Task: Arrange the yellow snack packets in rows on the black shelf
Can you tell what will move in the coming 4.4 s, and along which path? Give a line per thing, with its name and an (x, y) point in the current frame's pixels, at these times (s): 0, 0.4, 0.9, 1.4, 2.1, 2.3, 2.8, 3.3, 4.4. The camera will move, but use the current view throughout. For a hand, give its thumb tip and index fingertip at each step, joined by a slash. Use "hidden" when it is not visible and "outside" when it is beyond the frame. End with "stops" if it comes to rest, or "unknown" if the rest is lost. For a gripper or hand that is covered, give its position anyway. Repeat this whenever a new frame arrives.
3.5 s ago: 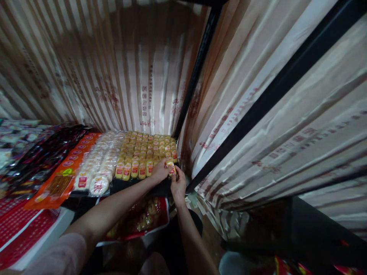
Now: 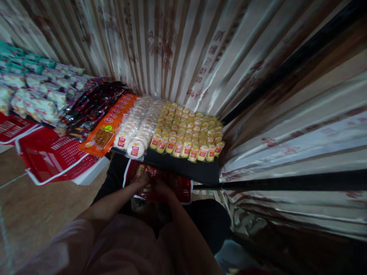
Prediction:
yellow snack packet: hidden hidden hidden hidden (183, 185) (187, 182) (191, 177) (198, 182) (218, 165)
left hand: (152, 178)/(150, 179) (156, 179)/(155, 177) (155, 178)/(159, 176) (158, 183)/(164, 178) (173, 188)/(182, 182) (179, 190)/(186, 182) (189, 185)/(189, 179) (197, 188)/(196, 182) (210, 175)/(214, 174)

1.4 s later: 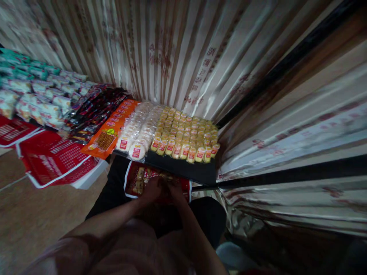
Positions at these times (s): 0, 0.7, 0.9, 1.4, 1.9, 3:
yellow snack packet: hidden (183, 184) (187, 181) (191, 177) (197, 180) (215, 165)
left hand: (159, 184)/(164, 180) (174, 187)/(182, 181) (179, 189)/(186, 181) (189, 184)/(189, 178) (196, 186)/(195, 180) (208, 174)/(212, 172)

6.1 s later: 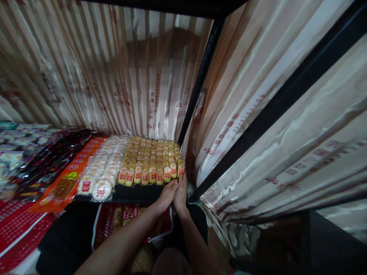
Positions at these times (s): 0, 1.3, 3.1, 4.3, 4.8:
yellow snack packet: hidden hidden (134, 214) (172, 185) (176, 178)
left hand: (176, 184)/(180, 182) (131, 215)/(131, 216) (131, 218)/(132, 214) (168, 191)/(171, 189) (174, 186)/(177, 183)

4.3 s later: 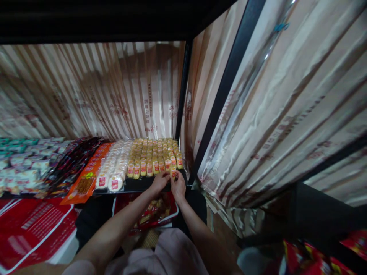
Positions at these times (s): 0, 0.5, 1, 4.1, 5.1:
yellow snack packet: (174, 175) (177, 169) (176, 170) (175, 167) (175, 167)
left hand: (170, 177)/(172, 176) (175, 173)/(178, 172) (173, 173)/(177, 170) unknown
right hand: (173, 176)/(175, 171) (177, 174)/(180, 166) (177, 173)/(176, 167) (158, 205)/(153, 202) (153, 202)/(149, 196)

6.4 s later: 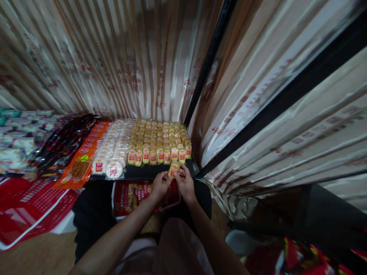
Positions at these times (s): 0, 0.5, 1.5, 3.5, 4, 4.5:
yellow snack packet: (174, 170) (179, 163) (190, 156) stops
left hand: (170, 178)/(169, 173) (177, 165)/(177, 164) (190, 156)/(190, 152) unknown
right hand: (176, 173)/(180, 165) (185, 170)/(185, 161) (182, 172)/(181, 162) (165, 197)/(161, 194) (166, 191)/(162, 189) (166, 190)/(165, 194)

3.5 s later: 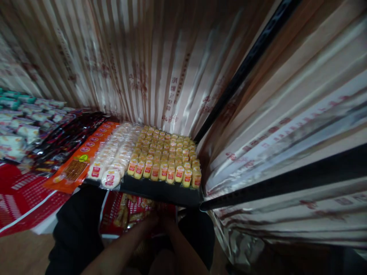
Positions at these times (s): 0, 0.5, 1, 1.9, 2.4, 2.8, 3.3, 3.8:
yellow snack packet: hidden hidden (157, 211) (155, 210) (162, 204) (180, 187) (180, 181) (179, 180)
right hand: (159, 218)/(156, 213) (161, 211)/(157, 207) (162, 212)/(160, 216) (165, 211)/(161, 213) (163, 212)/(165, 200) (179, 193)/(182, 186) (179, 192)/(180, 188) (179, 192)/(178, 185)

